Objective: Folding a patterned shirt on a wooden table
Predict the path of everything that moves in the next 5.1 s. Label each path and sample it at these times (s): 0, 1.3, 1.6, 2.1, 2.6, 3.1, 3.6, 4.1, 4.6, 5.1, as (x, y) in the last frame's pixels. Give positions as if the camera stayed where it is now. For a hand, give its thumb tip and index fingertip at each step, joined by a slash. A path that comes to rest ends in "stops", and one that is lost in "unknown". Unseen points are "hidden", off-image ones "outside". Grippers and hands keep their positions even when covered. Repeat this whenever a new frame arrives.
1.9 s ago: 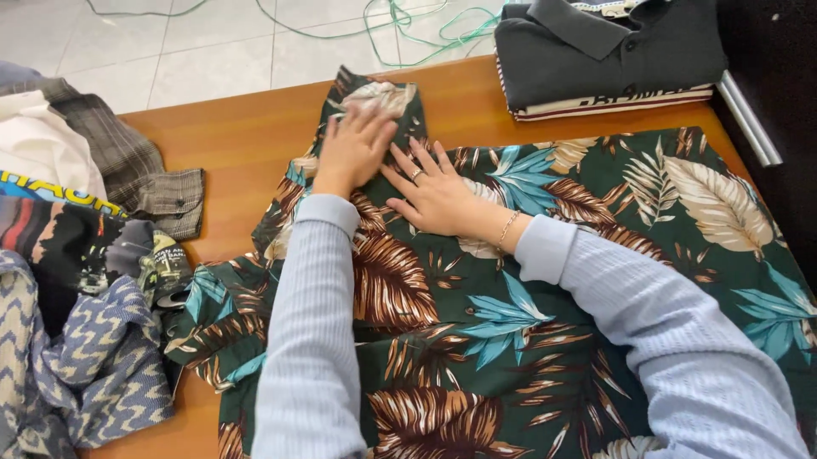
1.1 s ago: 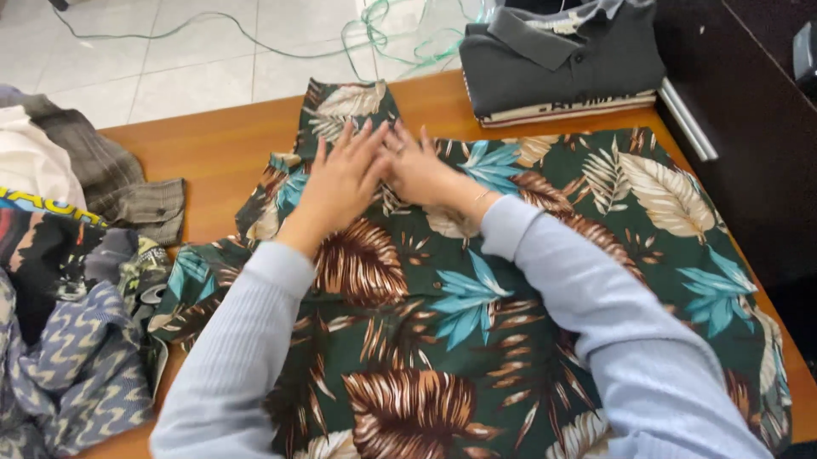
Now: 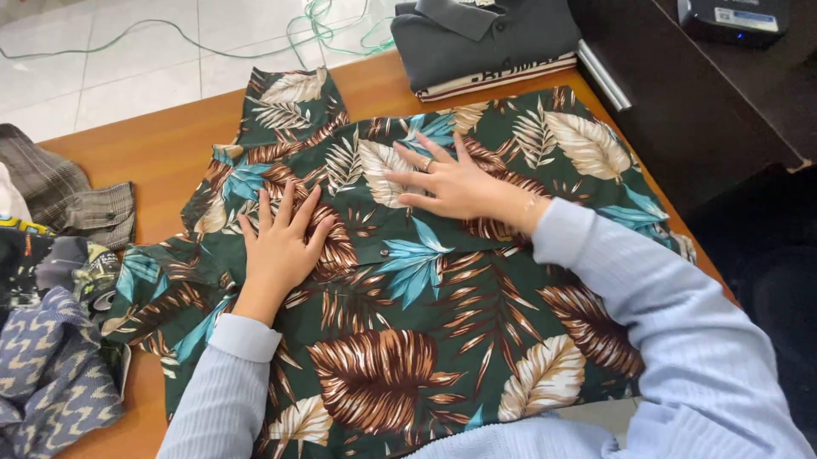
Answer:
left hand: (333, 220)/(320, 190) (453, 371)/(456, 314) (308, 378)/(312, 331) (323, 389)/(305, 332) (310, 409)/(298, 355) outside (287, 284)/(278, 248) (272, 299)/(264, 259) (272, 275)/(268, 240) (273, 264)/(272, 240)
right hand: (402, 200)/(393, 173) (501, 306)/(481, 255) (509, 301)/(484, 251) (360, 326)/(323, 294) (270, 271)/(246, 255) (273, 253)/(250, 240) (355, 352)/(329, 316) (609, 278)/(596, 239) (490, 218)/(482, 181) (553, 241)/(561, 199)

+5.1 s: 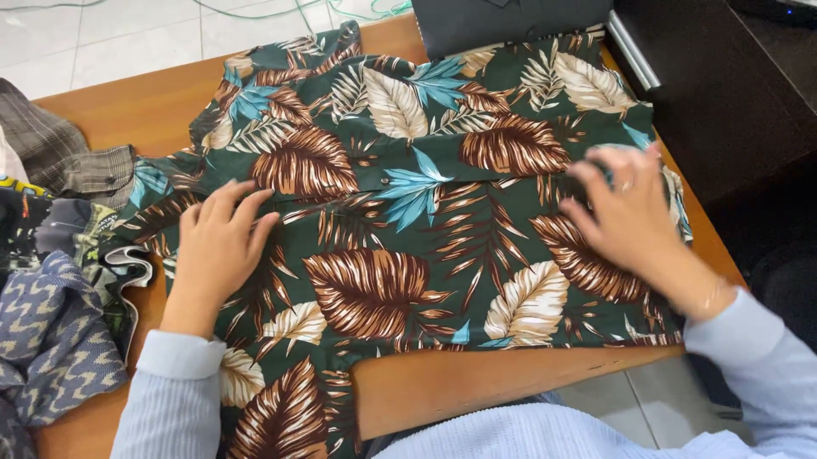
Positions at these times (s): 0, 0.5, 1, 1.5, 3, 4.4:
left hand: (275, 221)/(274, 197) (295, 217)/(291, 177) (439, 234)/(439, 203) (544, 389)/(575, 335) (283, 199)/(278, 167) (396, 159)/(397, 134)
right hand: (561, 210)/(572, 167) (581, 308)/(554, 244) (603, 129)/(587, 112) (575, 135)/(569, 105) (550, 164)/(558, 127) (454, 150)/(450, 112)

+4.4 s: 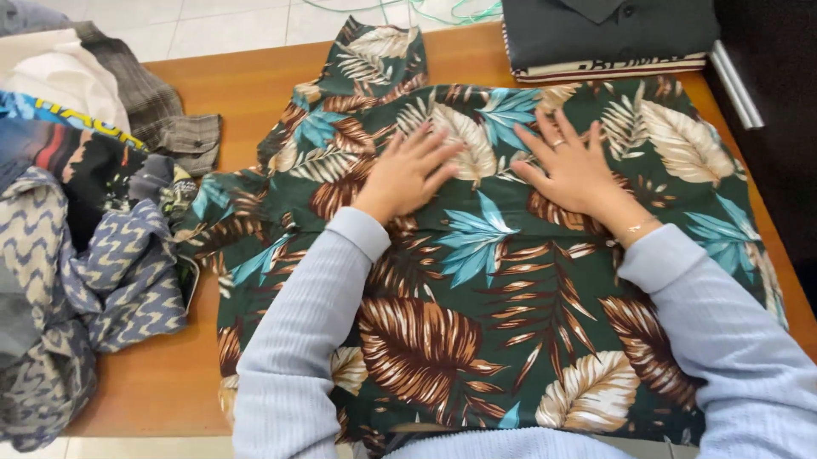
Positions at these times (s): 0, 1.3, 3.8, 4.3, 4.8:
dark green leaf-print shirt: (470, 249) (480, 266) (290, 125) (351, 73) (453, 129)
left hand: (453, 169)/(457, 143) (196, 180)/(184, 187) unknown
right hand: (514, 168)/(515, 128) (535, 217)/(548, 162) (652, 10)/(672, 10) unknown

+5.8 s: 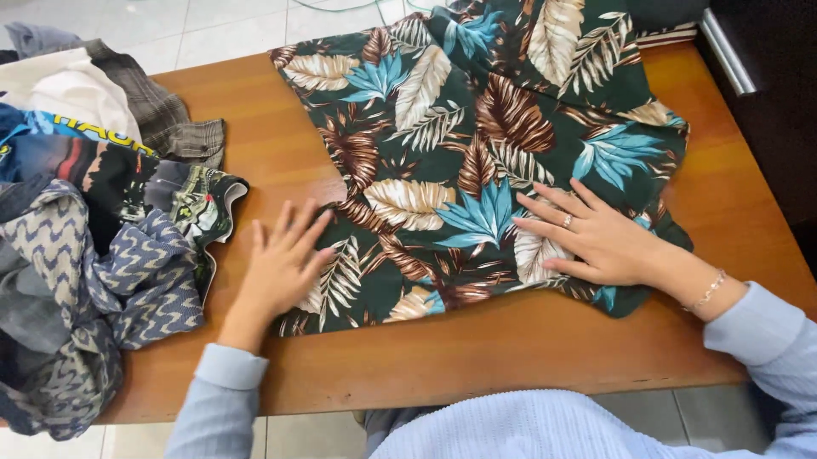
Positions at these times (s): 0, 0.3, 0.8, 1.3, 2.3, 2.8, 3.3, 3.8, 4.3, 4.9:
dark green leaf-print shirt: (472, 166) (472, 166) (472, 166) (472, 166) (472, 166) (455, 186) (452, 181) (435, 200) (454, 193) (449, 190)
left hand: (334, 253)/(333, 215) (380, 239)/(367, 202) (374, 256)/(371, 216) (434, 294)/(445, 251) (343, 273)/(335, 231) (365, 268)/(332, 272) (446, 241)/(457, 207) (378, 232)/(359, 212) (380, 185)/(386, 158) (295, 249)/(270, 228)
right hand: (538, 265)/(516, 222) (505, 271)/(487, 223) (481, 296)/(451, 270) (474, 312)/(442, 300) (493, 282)/(481, 234) (510, 244)/(501, 206) (503, 265)/(483, 224) (523, 300)/(488, 286) (594, 275)/(547, 261) (576, 217)/(581, 161)

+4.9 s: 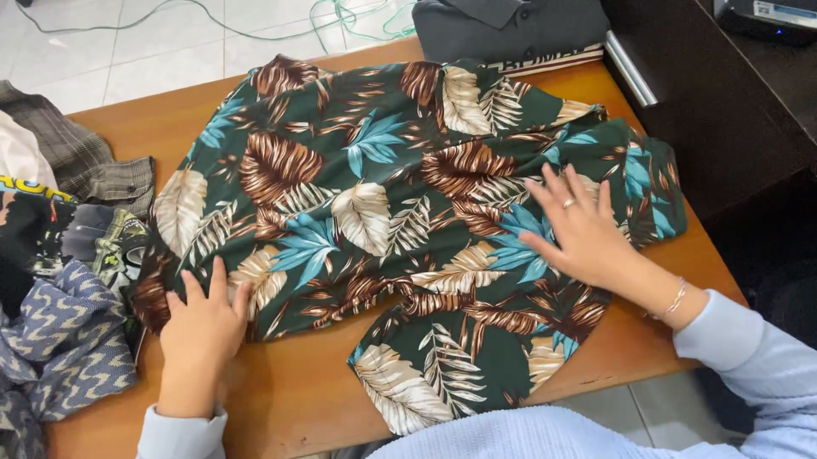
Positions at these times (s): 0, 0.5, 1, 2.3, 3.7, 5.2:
dark green leaf-print shirt: (402, 217) (397, 218) (397, 218) (381, 237) (362, 254) (362, 254)
left hand: (247, 285)/(219, 265) (406, 260)/(409, 226) (216, 272)/(208, 238) (202, 302)/(191, 268) (253, 158)/(249, 142) (347, 181)/(329, 150)
right hand: (523, 237)/(523, 185) (523, 262)/(507, 225) (525, 267)/(503, 227) (463, 56)/(483, 58) (487, 165)/(485, 129) (501, 167)/(496, 134)

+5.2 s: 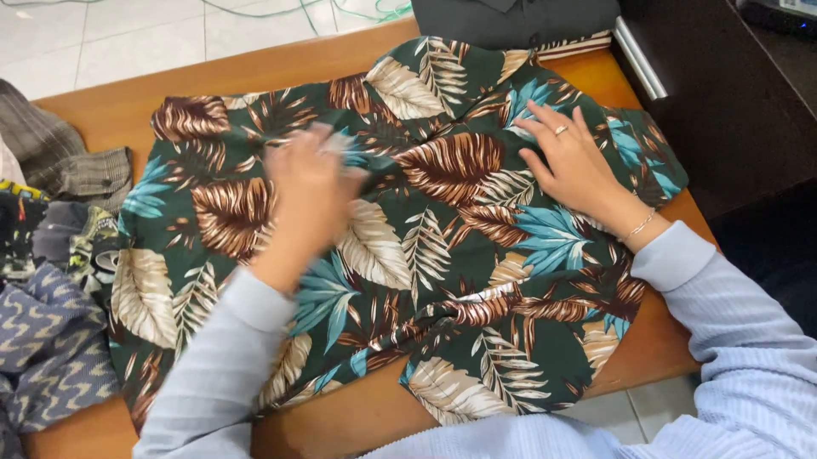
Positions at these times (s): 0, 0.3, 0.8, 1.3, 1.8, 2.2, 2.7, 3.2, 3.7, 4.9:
dark green leaf-print shirt: (389, 229) (389, 229) (389, 229) (389, 229) (405, 238) (405, 233) (409, 239) stops
left hand: (359, 171)/(342, 140) (478, 265)/(476, 219) (198, 309)/(181, 273) (193, 164)/(198, 145) (208, 141)/(197, 139) (210, 112)/(190, 97) (350, 175)/(346, 143) (309, 159)/(297, 140) (244, 116)/(224, 105) (253, 136)/(252, 116)
right hand: (517, 158)/(512, 124) (494, 223)/(481, 181) (495, 240)/(479, 187) (499, 219)/(475, 173) (467, 81)/(471, 79) (478, 31)/(494, 6) (469, 228)/(447, 195) (467, 153)/(467, 136) (460, 140)/(451, 110) (474, 137)/(477, 112)

